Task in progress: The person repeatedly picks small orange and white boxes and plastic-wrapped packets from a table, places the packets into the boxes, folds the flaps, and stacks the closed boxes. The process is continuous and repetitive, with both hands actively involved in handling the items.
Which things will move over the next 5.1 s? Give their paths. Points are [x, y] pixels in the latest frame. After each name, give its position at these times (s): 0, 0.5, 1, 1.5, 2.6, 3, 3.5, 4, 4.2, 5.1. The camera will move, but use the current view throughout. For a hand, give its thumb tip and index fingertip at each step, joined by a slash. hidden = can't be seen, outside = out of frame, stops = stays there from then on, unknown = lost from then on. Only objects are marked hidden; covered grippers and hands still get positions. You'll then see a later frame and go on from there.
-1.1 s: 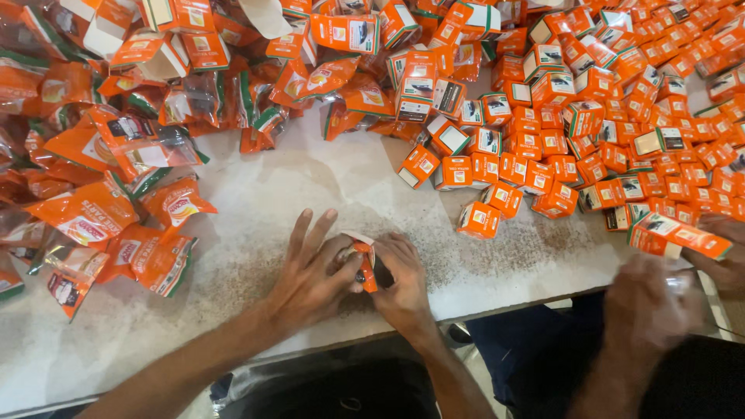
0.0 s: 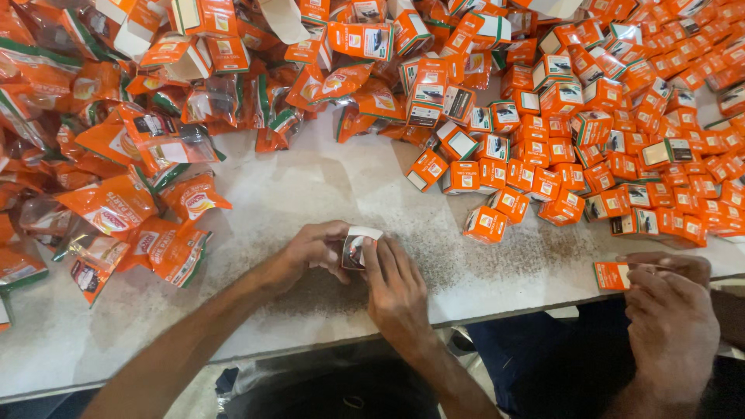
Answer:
small orange and white box: [361, 249] [365, 257] [365, 257] [461, 183] [466, 206] stops
small orange and white box: [204, 15] [204, 15] [204, 15] [204, 15] [364, 251] [366, 256] [369, 253] [362, 255] stops
orange and green plastic packet: [276, 121] [276, 121] [276, 121] [276, 121] [325, 190] [347, 203] [367, 260] [354, 250] [354, 253] hidden
left hand: [345, 257]/[357, 248] [353, 263]/[367, 242] [355, 284]/[359, 269] [215, 108]/[217, 63] [333, 220]/[328, 178] [348, 219]/[349, 199] [352, 293]/[360, 279] [358, 267]/[363, 252] [363, 256]/[345, 224] [357, 252]/[359, 244]
right hand: [368, 269]/[370, 239] [366, 272]/[375, 250] [368, 274]/[387, 251] [405, 234]/[443, 201] [360, 272]/[379, 235] [359, 278]/[376, 243] [364, 277]/[375, 251] [359, 280]/[374, 247] [355, 279]/[376, 247] [363, 278]/[366, 255]

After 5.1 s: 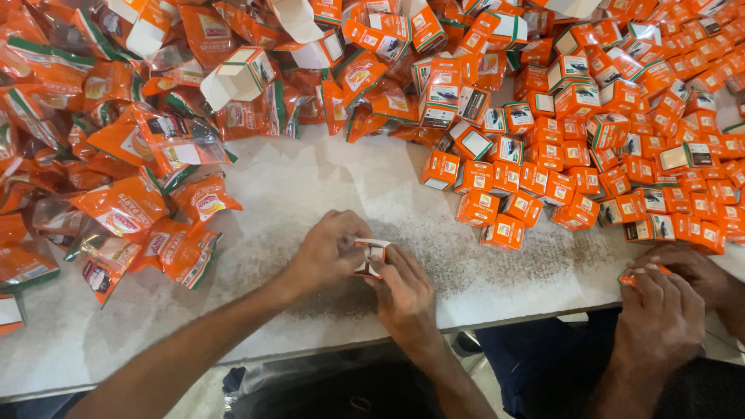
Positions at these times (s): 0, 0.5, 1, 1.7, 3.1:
small orange and white box: [371, 257] [376, 261] [377, 261] [456, 198] [452, 199]
small orange and white box: [241, 77] [241, 77] [241, 77] [247, 74] [370, 261]
left hand: [366, 253]/[368, 245] [361, 278]/[369, 263] [358, 283]/[370, 265] [242, 99]/[231, 62] [349, 282]/[360, 268]
right hand: [372, 279]/[376, 257] [374, 275]/[392, 260] [374, 276]/[393, 252] [397, 243]/[430, 206] [369, 282]/[380, 250]

